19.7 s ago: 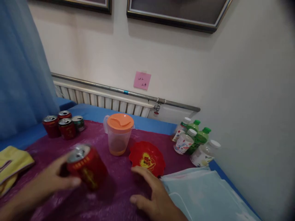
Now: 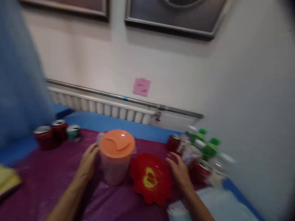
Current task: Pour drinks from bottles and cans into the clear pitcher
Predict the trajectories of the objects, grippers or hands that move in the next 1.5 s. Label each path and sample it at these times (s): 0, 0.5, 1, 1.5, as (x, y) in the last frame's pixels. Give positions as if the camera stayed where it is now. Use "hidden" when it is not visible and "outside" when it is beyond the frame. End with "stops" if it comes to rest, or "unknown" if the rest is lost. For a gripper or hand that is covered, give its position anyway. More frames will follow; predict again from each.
red drink can: (45, 138) (39, 138) (43, 150) (138, 197)

